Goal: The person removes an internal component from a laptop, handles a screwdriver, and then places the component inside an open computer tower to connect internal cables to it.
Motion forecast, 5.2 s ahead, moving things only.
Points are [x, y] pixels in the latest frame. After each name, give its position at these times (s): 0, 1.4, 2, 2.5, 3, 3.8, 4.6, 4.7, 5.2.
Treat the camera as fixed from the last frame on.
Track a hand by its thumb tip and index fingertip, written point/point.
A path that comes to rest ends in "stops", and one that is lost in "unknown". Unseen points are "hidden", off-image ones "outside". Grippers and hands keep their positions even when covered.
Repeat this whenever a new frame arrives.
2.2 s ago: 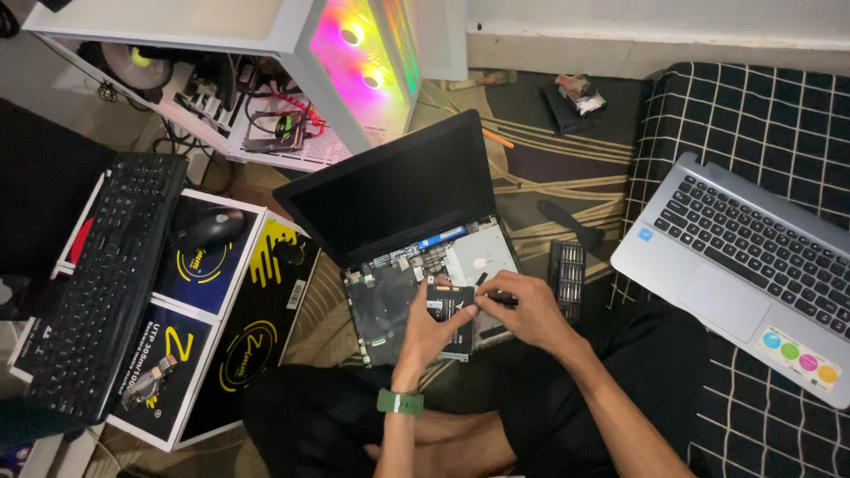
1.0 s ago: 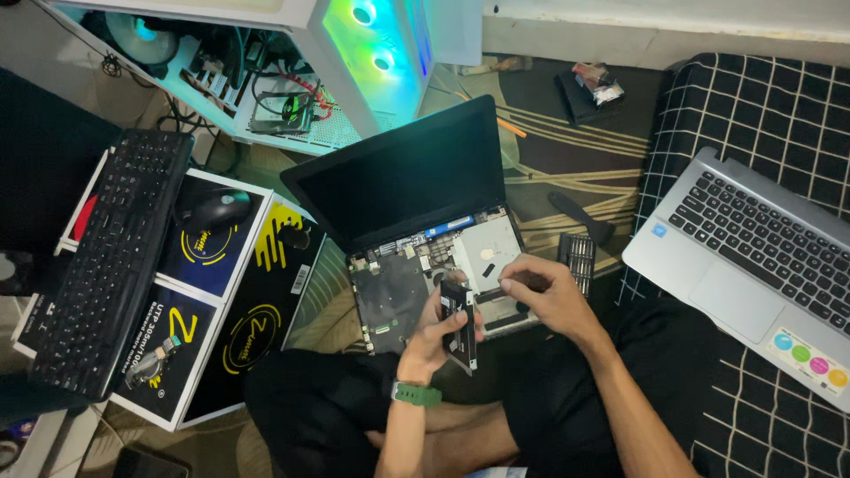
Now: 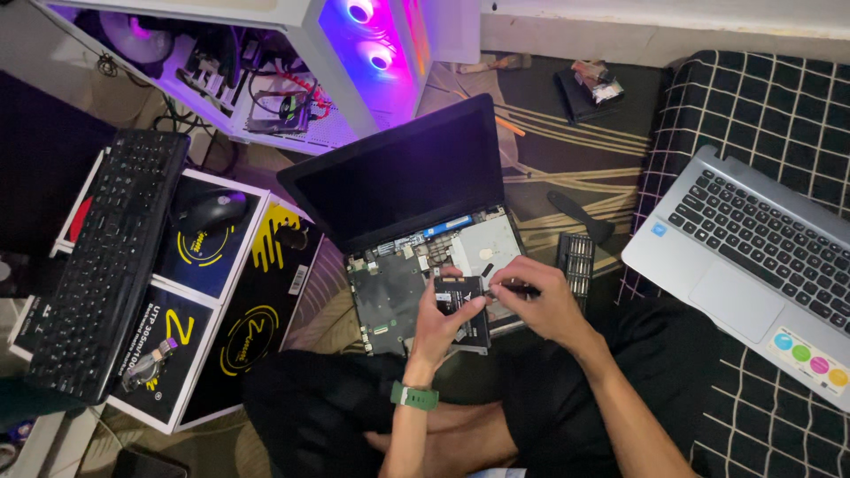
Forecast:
black 2.5-inch SSD in metal bracket: [461, 311] [463, 295] [462, 300] [463, 301] [453, 300] [436, 307] [440, 310] stops
black precision screwdriver: [517, 288] [511, 288] [509, 293] stops
left hand: [490, 305]/[467, 276] [483, 284]/[486, 285] [463, 277]/[470, 275] [467, 278]/[474, 275] [464, 277]/[472, 278] [456, 293]/[420, 252] [462, 297]/[425, 254] stops

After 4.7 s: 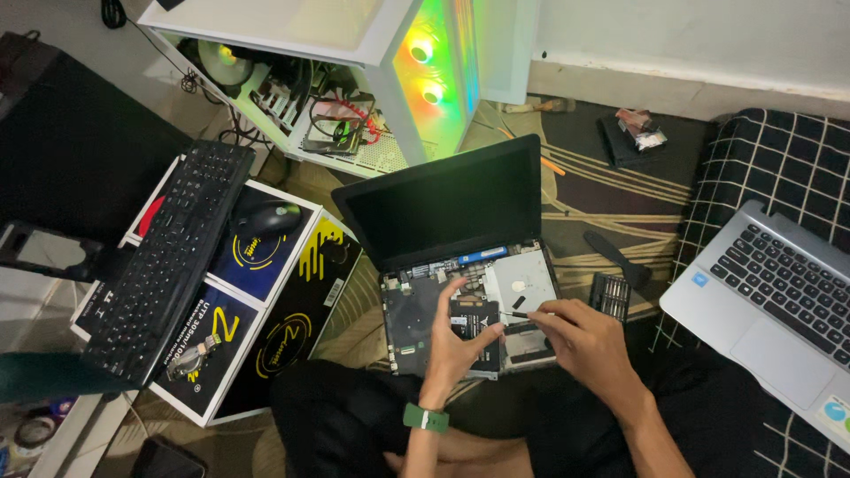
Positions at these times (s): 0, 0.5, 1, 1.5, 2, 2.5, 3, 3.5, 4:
black 2.5-inch SSD in metal bracket: [475, 336] [477, 338] [477, 337] [473, 335] [472, 337] [476, 335] [436, 307] [370, 306] [379, 305]
black precision screwdriver: [537, 317] [540, 322] [540, 321] [533, 315] [538, 319] [536, 320] [576, 273] [578, 239] hidden
left hand: [499, 327]/[464, 280] [504, 328]/[470, 278] [509, 327]/[470, 275] [504, 327]/[465, 276] [503, 328]/[464, 274] [500, 323]/[473, 275] [457, 320]/[422, 270] [380, 298]/[371, 290] [391, 305]/[385, 292]
right hand: [538, 326]/[530, 313] [535, 325]/[536, 320] [537, 331]/[534, 318] [545, 321]/[536, 313] [535, 326]/[534, 311] [539, 324]/[533, 310] [573, 286]/[570, 270] [563, 267]/[573, 253] [547, 248]/[580, 245]

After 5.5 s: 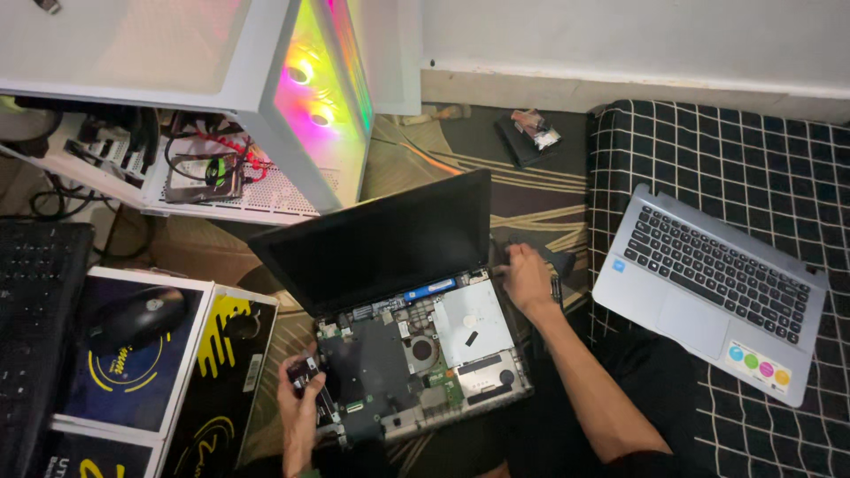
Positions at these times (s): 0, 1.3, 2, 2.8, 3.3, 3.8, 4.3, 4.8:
black 2.5-inch SSD in metal bracket: [311, 388] [312, 385] [314, 385] [310, 388] [347, 339] [325, 331] [300, 314] [318, 302]
black laptop with exposed internals: [401, 299] [401, 299] [401, 299] [406, 292] [464, 272] [480, 262] [477, 246] [477, 246]
screwdriver bit case: [552, 285] [558, 221] [577, 265] [565, 273] hidden hidden hidden hidden
black plastic scraper: [555, 259] [546, 219] [547, 236] [549, 258] hidden hidden hidden hidden
left hand: [321, 372]/[304, 358] [324, 370]/[307, 358] [329, 371]/[311, 355] [322, 372]/[313, 357] [360, 324]/[352, 312] [349, 325]/[339, 308] [322, 298]/[295, 294] [335, 297]/[300, 284]
right hand: [504, 265]/[509, 252] [535, 228]/[564, 205] [542, 281]/[560, 267] [497, 213]/[492, 234] [574, 210]/[567, 230] [581, 219]/[581, 213] [318, 310]/[317, 292] [282, 161]/[291, 161]

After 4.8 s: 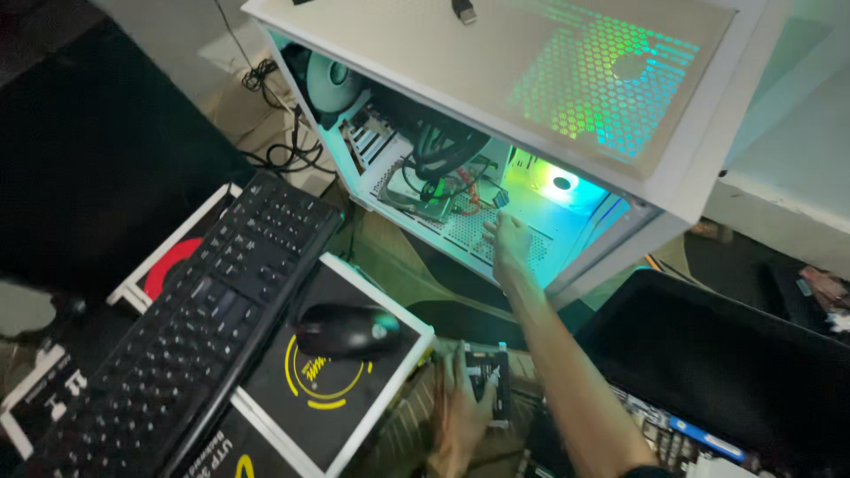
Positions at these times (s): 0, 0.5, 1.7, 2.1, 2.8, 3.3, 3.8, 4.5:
black 2.5-inch SSD in metal bracket: [486, 385] [493, 378] [493, 378] [493, 378] [493, 378] [493, 378] [478, 379] [444, 270]
left hand: [493, 378]/[460, 343] [480, 227]/[480, 227] [480, 200]/[481, 207] [484, 197]/[481, 207] [468, 198]/[477, 209] [466, 243]/[476, 242] [493, 410]/[450, 363] [454, 271]/[429, 267]
right hand: [501, 213]/[503, 213] [505, 197]/[504, 205] [490, 195]/[491, 201] [486, 192]/[488, 201] [508, 192]/[508, 200] [492, 245]/[492, 238] [487, 366]/[505, 364] [459, 222]/[459, 220]

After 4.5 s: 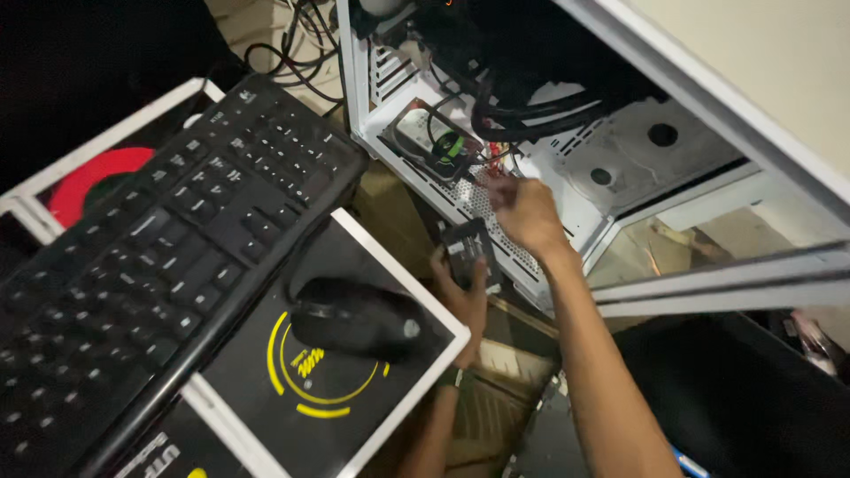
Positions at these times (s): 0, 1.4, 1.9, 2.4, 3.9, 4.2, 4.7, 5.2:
black 2.5-inch SSD in metal bracket: [467, 254] [433, 177] [437, 180] [445, 175] [462, 178] stops
left hand: [480, 258]/[444, 245] [434, 182]/[417, 179] [428, 187]/[414, 184] [439, 175]/[432, 176] [459, 171]/[456, 164] stops
right hand: [492, 200]/[489, 197] [481, 182]/[467, 175] [471, 176]/[475, 169] [475, 174]/[484, 164] [489, 187]/[480, 176] [481, 180]/[476, 173] [472, 175]/[475, 177] [480, 174]/[481, 180]

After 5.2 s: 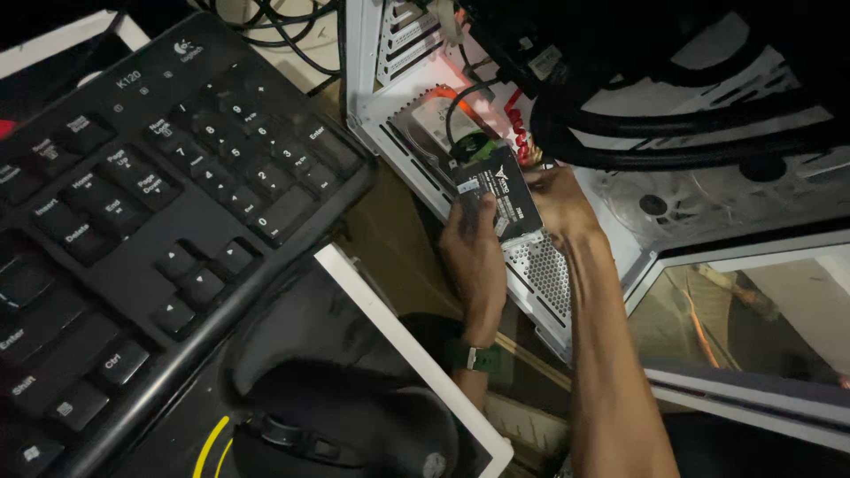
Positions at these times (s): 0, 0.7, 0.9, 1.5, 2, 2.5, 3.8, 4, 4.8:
black 2.5-inch SSD in metal bracket: [497, 195] [489, 189] [532, 193] [563, 253] [531, 315] [519, 322] [544, 313] [520, 285] [502, 265]
left hand: [490, 189]/[492, 186] [489, 184]/[472, 176] [469, 194]/[463, 178] [493, 217]/[475, 185] [497, 214]/[476, 179] [496, 208]/[488, 183] [580, 292]/[530, 255] [529, 290]/[510, 269] [505, 268]/[476, 244]
right hand: [509, 189]/[506, 195] [515, 187]/[512, 181] [557, 182]/[558, 175] [577, 276]/[581, 273] [543, 341]/[550, 334] [533, 346]/[536, 333] [534, 346]/[556, 326] [569, 288]/[563, 279] [523, 194]/[514, 202]

